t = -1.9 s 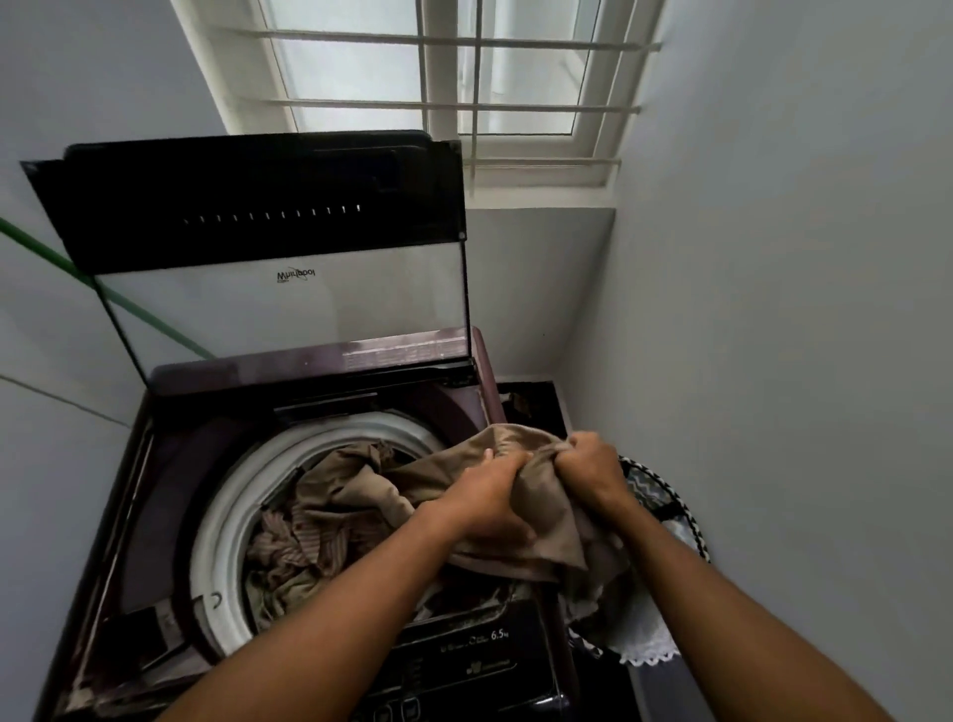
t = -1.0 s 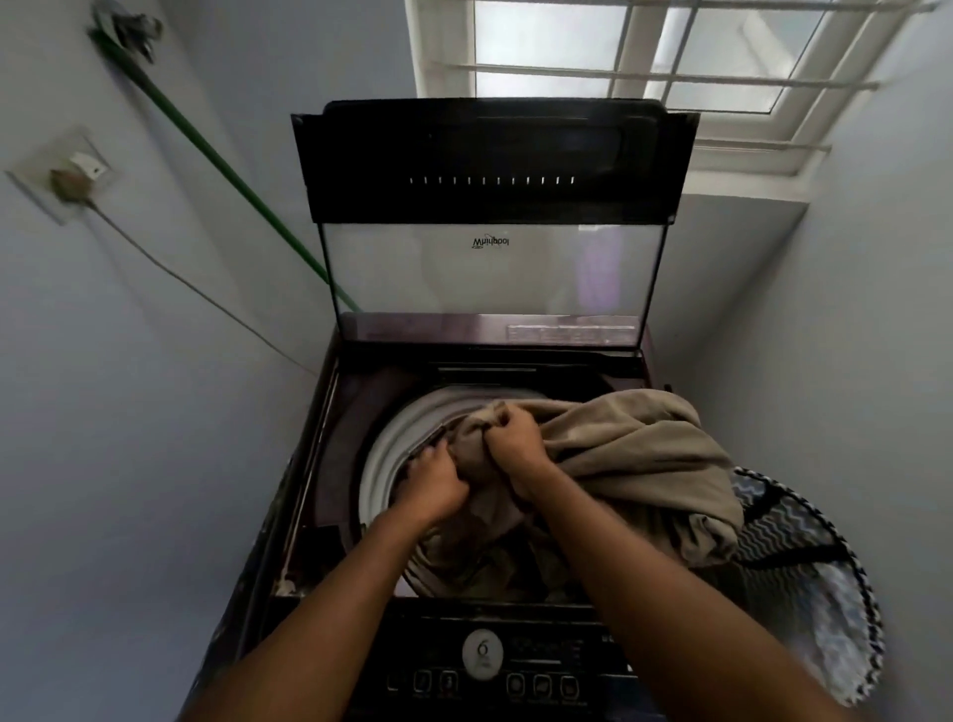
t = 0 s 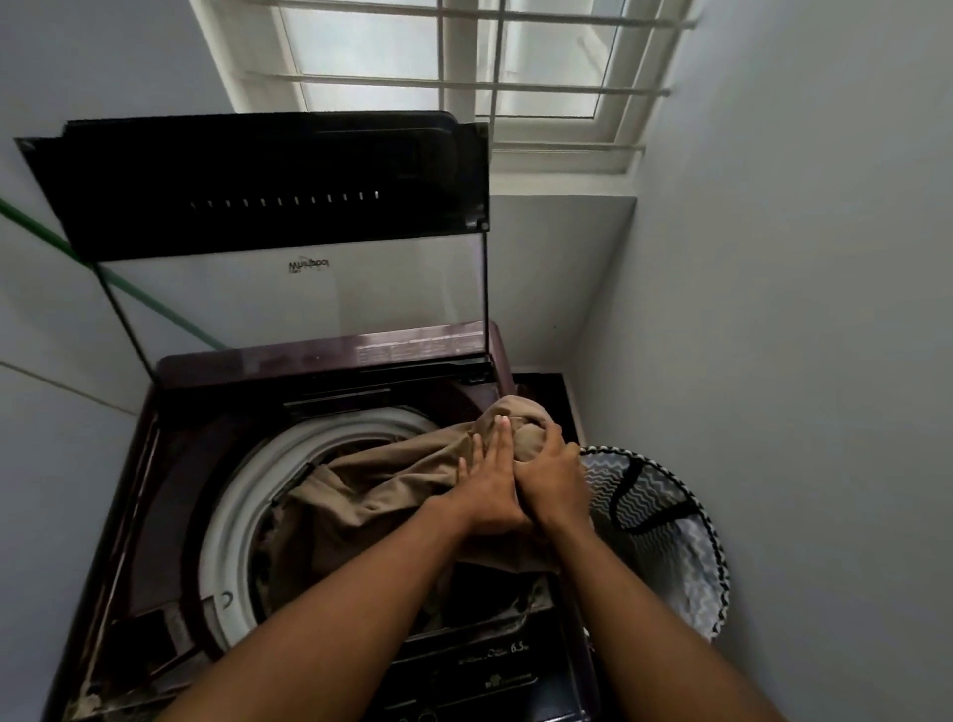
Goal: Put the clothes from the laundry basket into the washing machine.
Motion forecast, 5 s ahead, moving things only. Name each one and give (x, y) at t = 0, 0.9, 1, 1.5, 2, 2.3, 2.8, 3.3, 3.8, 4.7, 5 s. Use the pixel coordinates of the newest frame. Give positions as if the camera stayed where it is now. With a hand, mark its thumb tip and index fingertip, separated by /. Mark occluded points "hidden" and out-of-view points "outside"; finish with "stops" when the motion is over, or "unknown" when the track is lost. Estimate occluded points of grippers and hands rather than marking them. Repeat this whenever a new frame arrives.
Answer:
beige garment: (432, 491) (424, 519) (425, 507) (412, 476) (423, 489) (419, 503) (436, 474) (466, 511) (444, 511) (423, 491) (427, 496)
left hand: (542, 526)/(504, 419) (527, 533)/(501, 475) (509, 521)/(482, 463) (332, 512)/(287, 454) (331, 520)/(323, 489) (419, 477)/(434, 447) (556, 513)/(559, 459) (527, 489)/(544, 436) (460, 458)/(470, 386) (310, 557)/(321, 494) (392, 487)/(400, 451)
right hand: (502, 440)/(542, 425) (509, 468)/(508, 468) (486, 459)/(486, 455) (313, 467)/(321, 456) (322, 521)/(356, 499) (459, 454)/(478, 436) (514, 460)/(530, 464) (531, 449)/(535, 447) (458, 410)/(468, 406) (300, 545)/(315, 542) (405, 452)/(413, 439)

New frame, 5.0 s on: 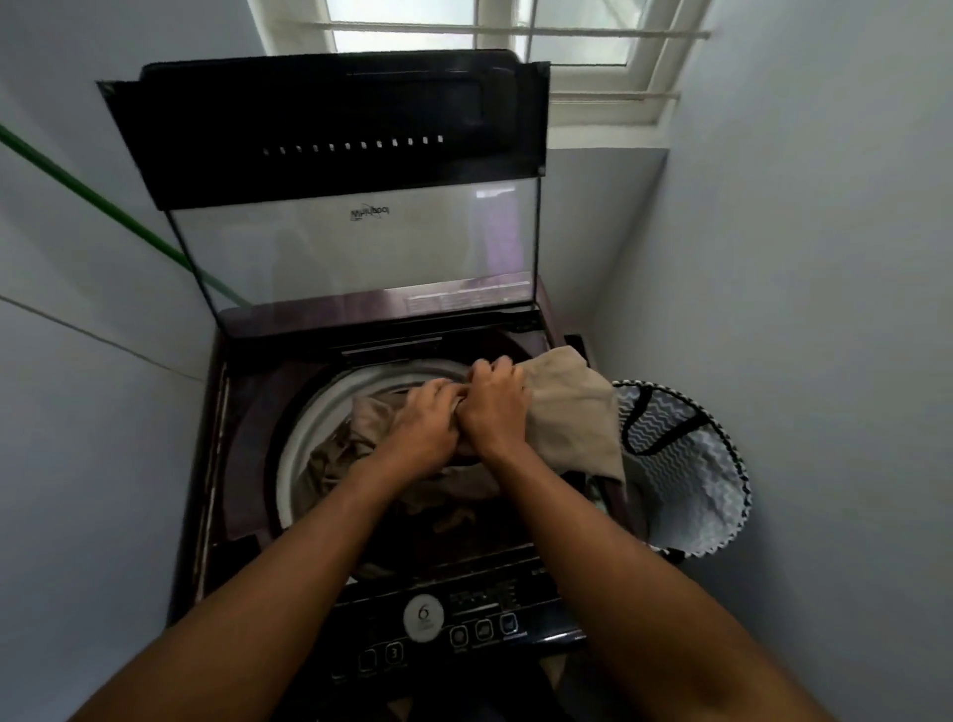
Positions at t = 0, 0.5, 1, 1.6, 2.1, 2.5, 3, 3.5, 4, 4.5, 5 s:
beige garment: (491, 432) (514, 426) (549, 417) (465, 408) (423, 427) (413, 445) (393, 449) stops
left hand: (461, 423)/(463, 392) (595, 457)/(611, 392) (580, 412)/(551, 346) (386, 452)/(371, 398) (382, 486)/(373, 427) (417, 478)/(410, 431) (396, 470)/(376, 434) (391, 476)/(374, 446) (395, 483)/(373, 445) (412, 487)/(382, 448) (416, 485)/(377, 443)
right hand: (469, 392)/(474, 381) (589, 397)/(602, 392) (549, 378)/(550, 366) (371, 450)/(378, 421) (375, 486)/(384, 424) (414, 459)/(425, 412) (388, 466)/(401, 424) (398, 435)/(416, 410) (414, 450)/(421, 419) (401, 464)/(424, 417) (415, 473)/(417, 424)

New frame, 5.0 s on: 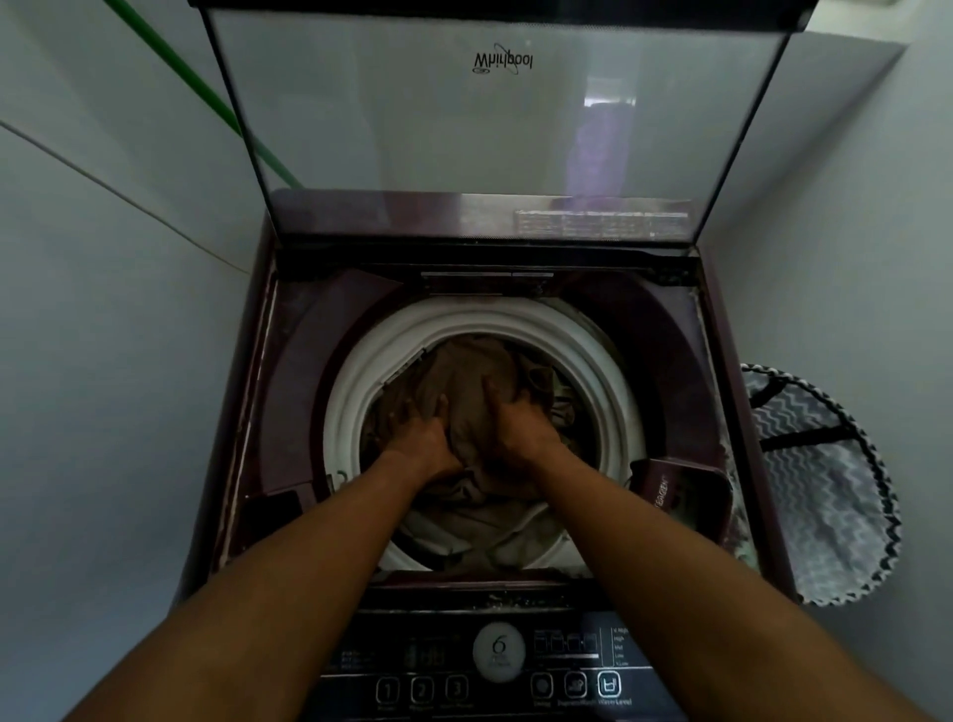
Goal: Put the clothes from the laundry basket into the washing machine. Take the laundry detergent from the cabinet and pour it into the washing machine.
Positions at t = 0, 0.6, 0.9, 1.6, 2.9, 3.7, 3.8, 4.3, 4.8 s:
beige garment: (468, 409) (473, 409) (477, 404) (475, 456) hidden hidden hidden hidden hidden
left hand: (484, 451)/(439, 388) (486, 463)/(437, 392) (483, 451)/(441, 377) (413, 256)/(377, 212) unknown
right hand: (482, 434)/(491, 375) (475, 443)/(494, 378) (482, 433)/(494, 371) (429, 250)/(445, 237) unknown

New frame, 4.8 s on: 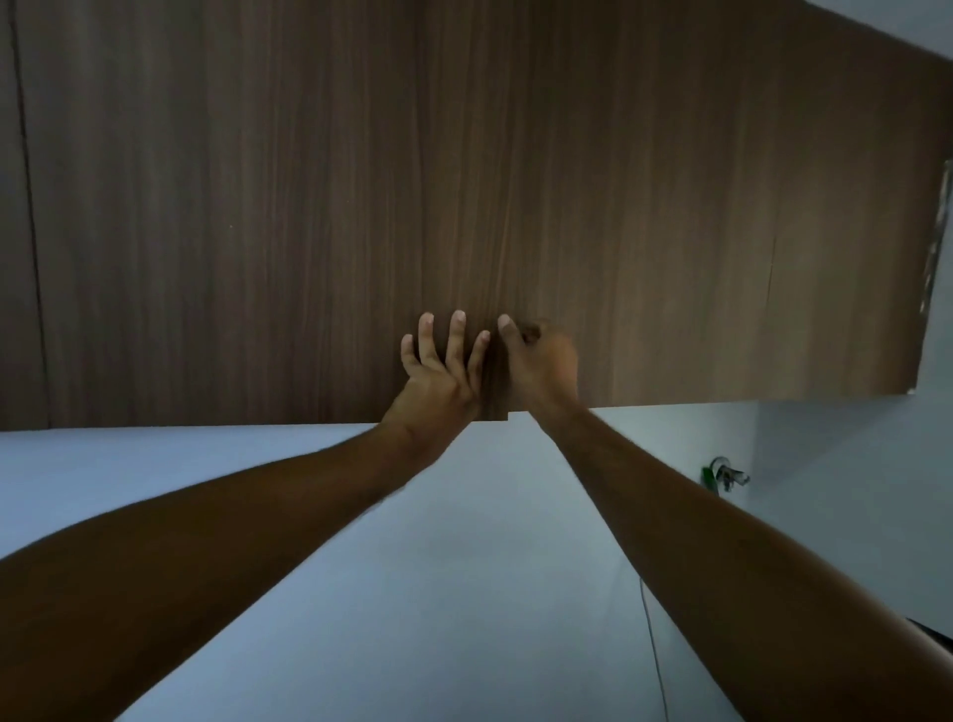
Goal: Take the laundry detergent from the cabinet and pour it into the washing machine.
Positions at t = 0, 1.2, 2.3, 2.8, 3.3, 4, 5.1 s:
brown wooden cabinet door: (280, 201) (293, 123) (26, 52) outside outside stops
colorful detergent bag: hidden hidden hidden hidden (82, 321) (82, 321) (168, 278)
left hand: (453, 395)/(471, 330) (499, 325)/(472, 245) unknown
right hand: (504, 319)/(505, 334) (517, 322)/(498, 362) unknown

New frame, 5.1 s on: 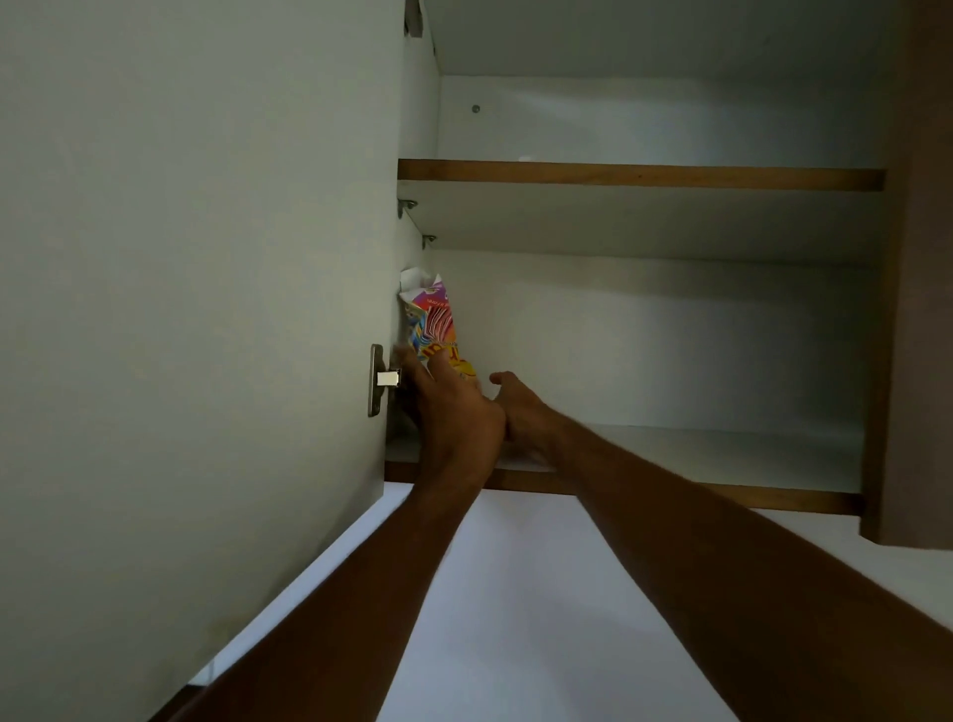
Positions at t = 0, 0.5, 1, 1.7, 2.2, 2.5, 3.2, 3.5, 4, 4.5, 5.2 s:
colorful detergent bag: (435, 339) (453, 350) (478, 343) (505, 333) (514, 341) (556, 350) outside hidden hidden hidden hidden
left hand: (485, 386)/(445, 350) (497, 387)/(459, 351) (494, 384)/(450, 359) (509, 364)/(465, 357) (511, 355)/(465, 348) (565, 376)/(529, 379) outside unknown
right hand: (472, 403)/(492, 380) (469, 401)/(476, 402) (472, 415)/(499, 389) (507, 360)/(518, 377) (509, 398)/(508, 403) (573, 433)/(567, 417) outside unknown

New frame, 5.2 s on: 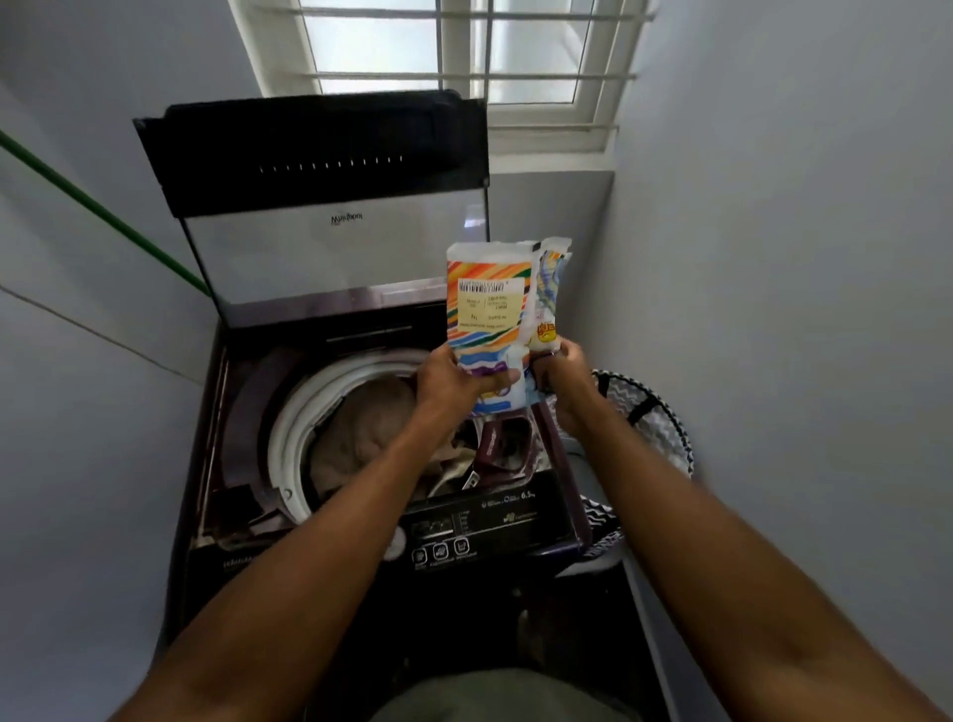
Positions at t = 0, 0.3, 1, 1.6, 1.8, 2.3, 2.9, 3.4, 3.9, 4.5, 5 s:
colorful detergent bag: (502, 323) (504, 316) (578, 367) (610, 406) (631, 411) (625, 409) (615, 410) (608, 410) (596, 404) (588, 401) (585, 400)
left hand: (515, 376)/(491, 350) (526, 359)/(506, 342) (537, 358)/(527, 351) (558, 373)/(562, 359) (567, 383)/(564, 378) (552, 398)/(547, 387) (542, 408)/(541, 394) (540, 411)/(539, 397) (532, 414)/(534, 398) (530, 412)/(529, 400) (524, 418)/(526, 401)
right hand: (533, 372)/(527, 357) (553, 344)/(526, 345) (621, 369)/(602, 370) (665, 405)/(666, 405) (675, 407)/(680, 407) (666, 396)/(677, 392) (651, 388)/(672, 388) (645, 381)/(679, 392) (632, 372)/(667, 386) (622, 363)/(654, 371) (619, 362)/(650, 372)

